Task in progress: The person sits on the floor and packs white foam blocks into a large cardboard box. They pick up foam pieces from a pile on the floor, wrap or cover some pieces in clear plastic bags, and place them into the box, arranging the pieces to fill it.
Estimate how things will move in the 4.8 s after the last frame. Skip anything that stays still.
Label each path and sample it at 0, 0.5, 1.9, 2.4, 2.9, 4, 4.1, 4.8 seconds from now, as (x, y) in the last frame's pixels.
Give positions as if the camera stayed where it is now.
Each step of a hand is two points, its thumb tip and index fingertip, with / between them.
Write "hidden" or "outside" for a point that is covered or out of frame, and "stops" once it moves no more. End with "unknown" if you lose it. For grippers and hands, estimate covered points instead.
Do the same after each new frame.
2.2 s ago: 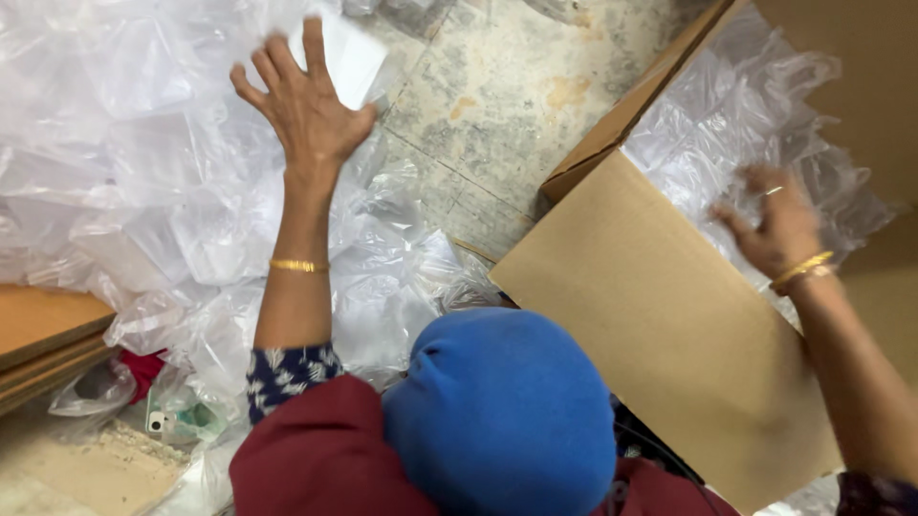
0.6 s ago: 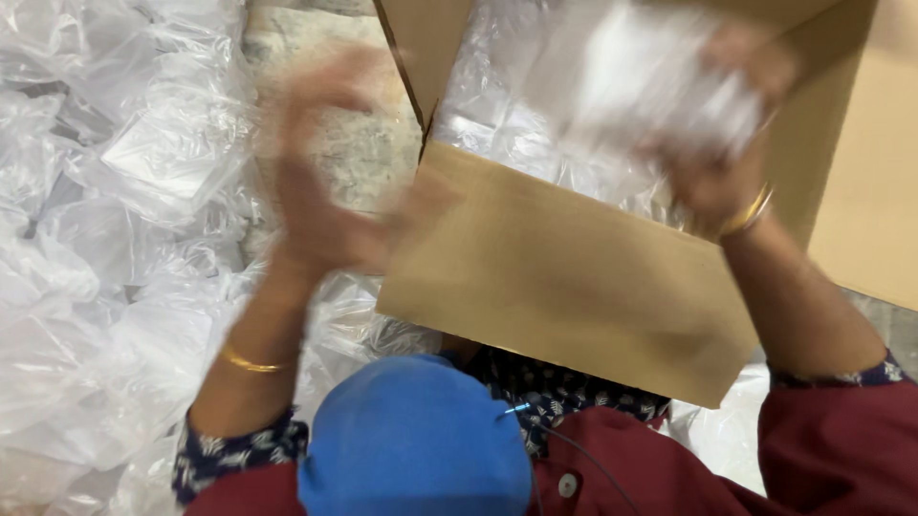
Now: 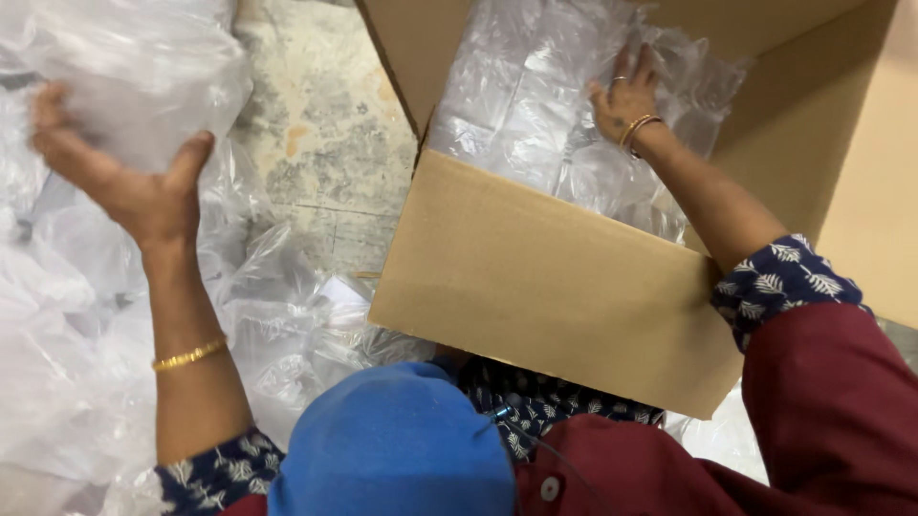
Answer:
white foam block in clear bag: (143, 89) (628, 108) hidden hidden hidden hidden hidden hidden
white foam block in clear bag: hidden hidden (567, 234) (639, 198) hidden hidden hidden hidden
white foam block in clear bag: hidden hidden (146, 63) (183, 57) (241, 165) (527, 252) (521, 256) (526, 262)
left hand: (206, 144)/(61, 90) (510, 210)/(502, 191) (528, 298)/(533, 299) (210, 59)/outside (240, 215)/(75, 148) (558, 321)/(550, 198) (558, 322)/(543, 199) (524, 330)/(533, 214)
right hand: (588, 83)/(630, 38) (688, 132)/(692, 58) (612, 268)/(616, 180) (645, 214)/(642, 187) (543, 274)/(608, 145) (559, 275)/(552, 182) (550, 289)/(547, 189) (579, 209)/(533, 192)

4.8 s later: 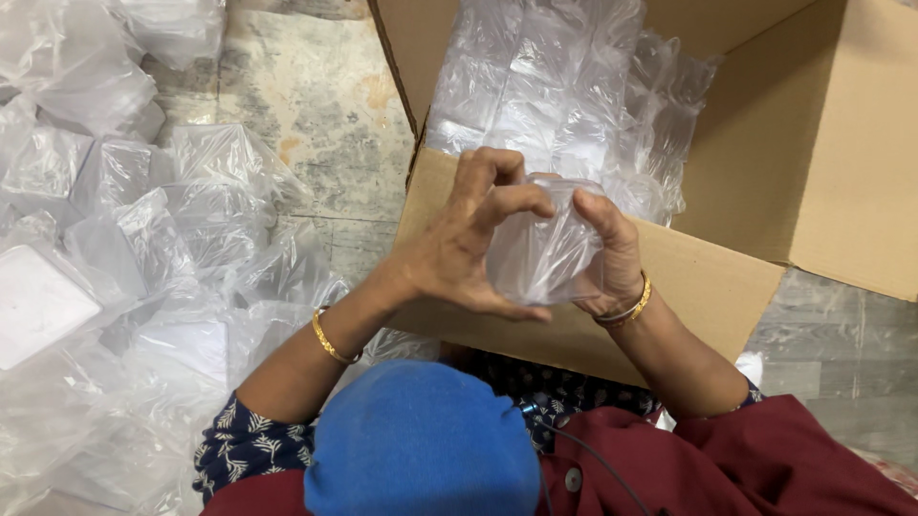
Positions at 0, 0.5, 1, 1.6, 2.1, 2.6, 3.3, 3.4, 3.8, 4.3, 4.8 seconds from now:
white foam block in clear bag: (545, 244) (549, 244) (556, 235) (549, 237) (555, 227) (600, 162) (627, 189) (634, 190) (637, 168) (697, 153) hidden
white foam block in clear bag: hidden hidden hidden hidden hidden hidden hidden hidden (214, 199) (418, 281) (649, 95)
left hand: (541, 315)/(545, 200) (560, 326)/(549, 182) (556, 310)/(562, 171) (553, 320)/(556, 162) (551, 305)/(560, 157) (553, 265)/(541, 164) (240, 197)/(176, 145) (249, 212)/(194, 153) (263, 223)/(231, 166) (413, 281)/(370, 201) (277, 148)/(226, 84)
right hand: (586, 196)/(538, 183) (576, 200)/(536, 175) (580, 198)/(534, 173) (571, 214)/(527, 182) (564, 230)/(523, 186) (619, 188)/(665, 111) (623, 171)/(642, 137) (609, 169)/(629, 125) (606, 165)/(623, 115) (532, 283)/(607, 168) (664, 71)/(696, 62)

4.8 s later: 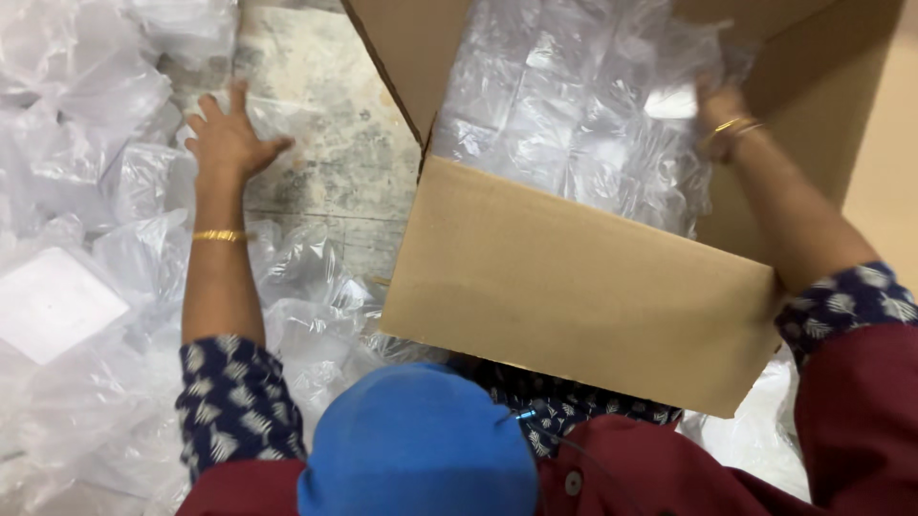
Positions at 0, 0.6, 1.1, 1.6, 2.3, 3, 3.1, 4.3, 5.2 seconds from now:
white foam block in clear bag: (241, 140) (570, 245) (730, 31) (711, 34) (692, 39) (696, 36) (696, 36) hidden hidden
white foam block in clear bag: hidden hidden (281, 273) (281, 273) (294, 277) (309, 220) (301, 208) (690, 213) (678, 208)
white foam block in clear bag: hidden hidden hidden hidden hidden hidden hidden (340, 276) (427, 240)
left hand: (291, 145)/(240, 81) (498, 277)/(478, 167) (321, 277)/(282, 210) (312, 295)/(272, 227) (318, 303)/(317, 242) (344, 258)/(297, 174) (352, 249)/(234, 168) (365, 299)/(346, 225) (439, 285)/(431, 288)
right hand: (694, 60)/(730, 49) (663, 219)/(615, 59) outside/(787, 2) outside outside (616, 85)/(636, 44) (612, 138)/(640, 33) (702, 248)/(678, 185) (641, 212)/(650, 169)

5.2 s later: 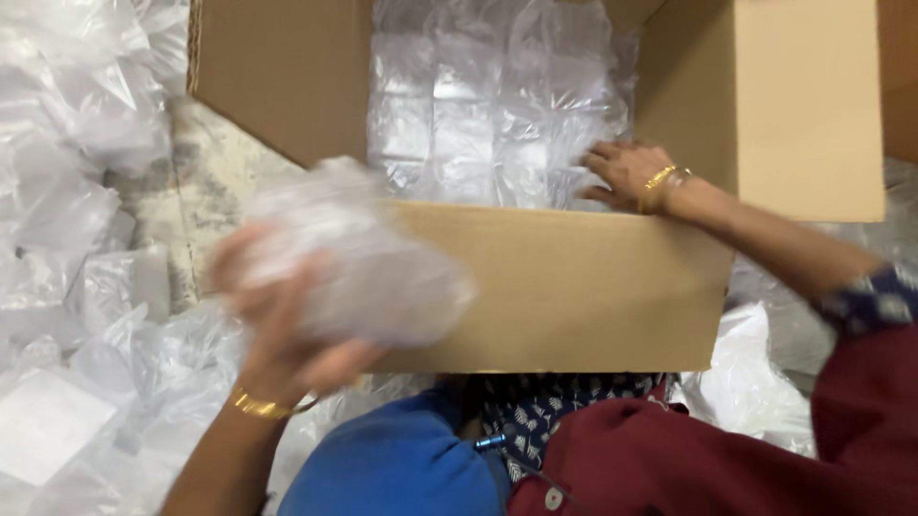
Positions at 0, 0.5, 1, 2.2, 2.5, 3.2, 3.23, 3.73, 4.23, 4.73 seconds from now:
white foam block in clear bag: (610, 186) (627, 195) (627, 195) (627, 195) (627, 195) hidden hidden hidden hidden hidden
white foam block in clear bag: (351, 269) (669, 89) (627, 140) (627, 148) (627, 148) hidden hidden hidden hidden hidden
white foam block in clear bag: hidden hidden hidden (640, 51) (633, 88) (611, 70) (607, 70) (614, 94) (614, 94) hidden
white foam block in clear bag: hidden hidden (213, 341) (213, 341) (213, 341) (231, 296) (222, 292) (183, 321) (478, 144) (627, 54)
left hand: (389, 309)/(367, 311) (313, 257)/(219, 239) (364, 393)/(381, 360) (229, 300)/(167, 279) (296, 384)/(244, 341) (282, 295)/(259, 235) (282, 299)/(252, 243) (263, 318)/(101, 290) (348, 292)/(237, 255) (282, 253)/(221, 229)
right hand: (580, 198)/(577, 158) (682, 60)/(707, 38) (577, 128)/(615, 97) (635, 71)/(626, 23) (603, 57)/(633, 60) (573, 88)/(583, 33) (569, 88)/(579, 34) (484, 231)/(493, 142) unknown

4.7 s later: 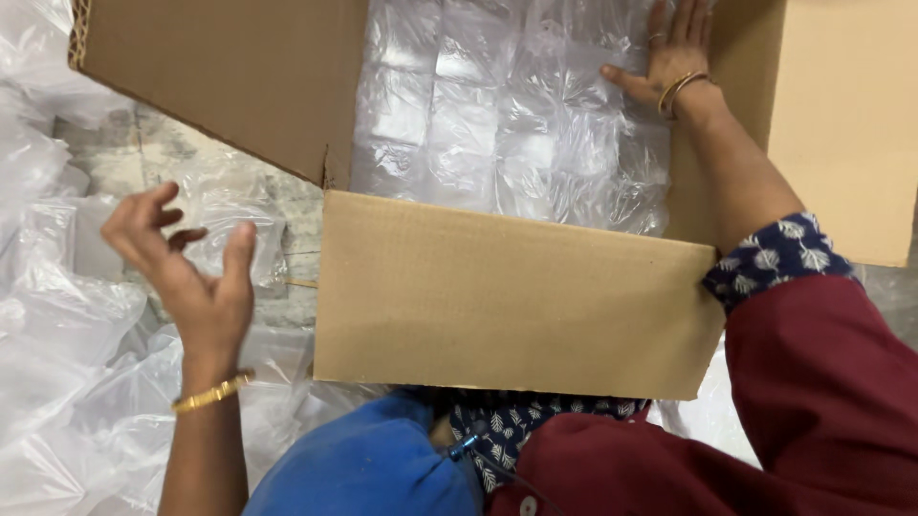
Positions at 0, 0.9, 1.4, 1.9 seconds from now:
white foam block in clear bag: (229, 215) (463, 125) (455, 150) (462, 170)
white foam block in clear bag: hidden outside (76, 92) (127, 86)
left hand: (248, 235)/(175, 204) (436, 252)/(407, 201) unknown
right hand: (604, 68)/outside (492, 226)/(522, 80) (448, 151)/(460, 116) (449, 156)/(451, 127)

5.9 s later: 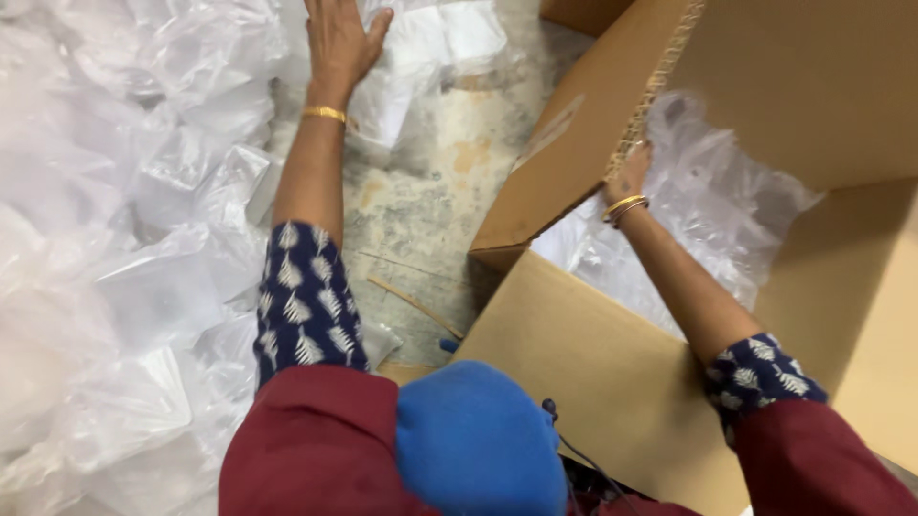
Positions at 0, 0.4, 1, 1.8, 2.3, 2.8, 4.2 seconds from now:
white foam block in clear bag: hidden hidden (409, 217) (546, 309) (637, 66) (598, 104) (627, 136)
white foam block in clear bag: (380, 103) (380, 103) (352, 230) (345, 252) (345, 252) (345, 252) hidden
white foam block in clear bag: (445, 36) (445, 36) (445, 36) (445, 36) (445, 36) (445, 36) (391, 163)
right hand: (603, 141)/(631, 117) (593, 166)/(628, 142) (612, 194)/(671, 147) (543, 343)/(602, 283) (692, 34)/(707, 44) (599, 81)/(602, 82) (637, 302)/(670, 222)

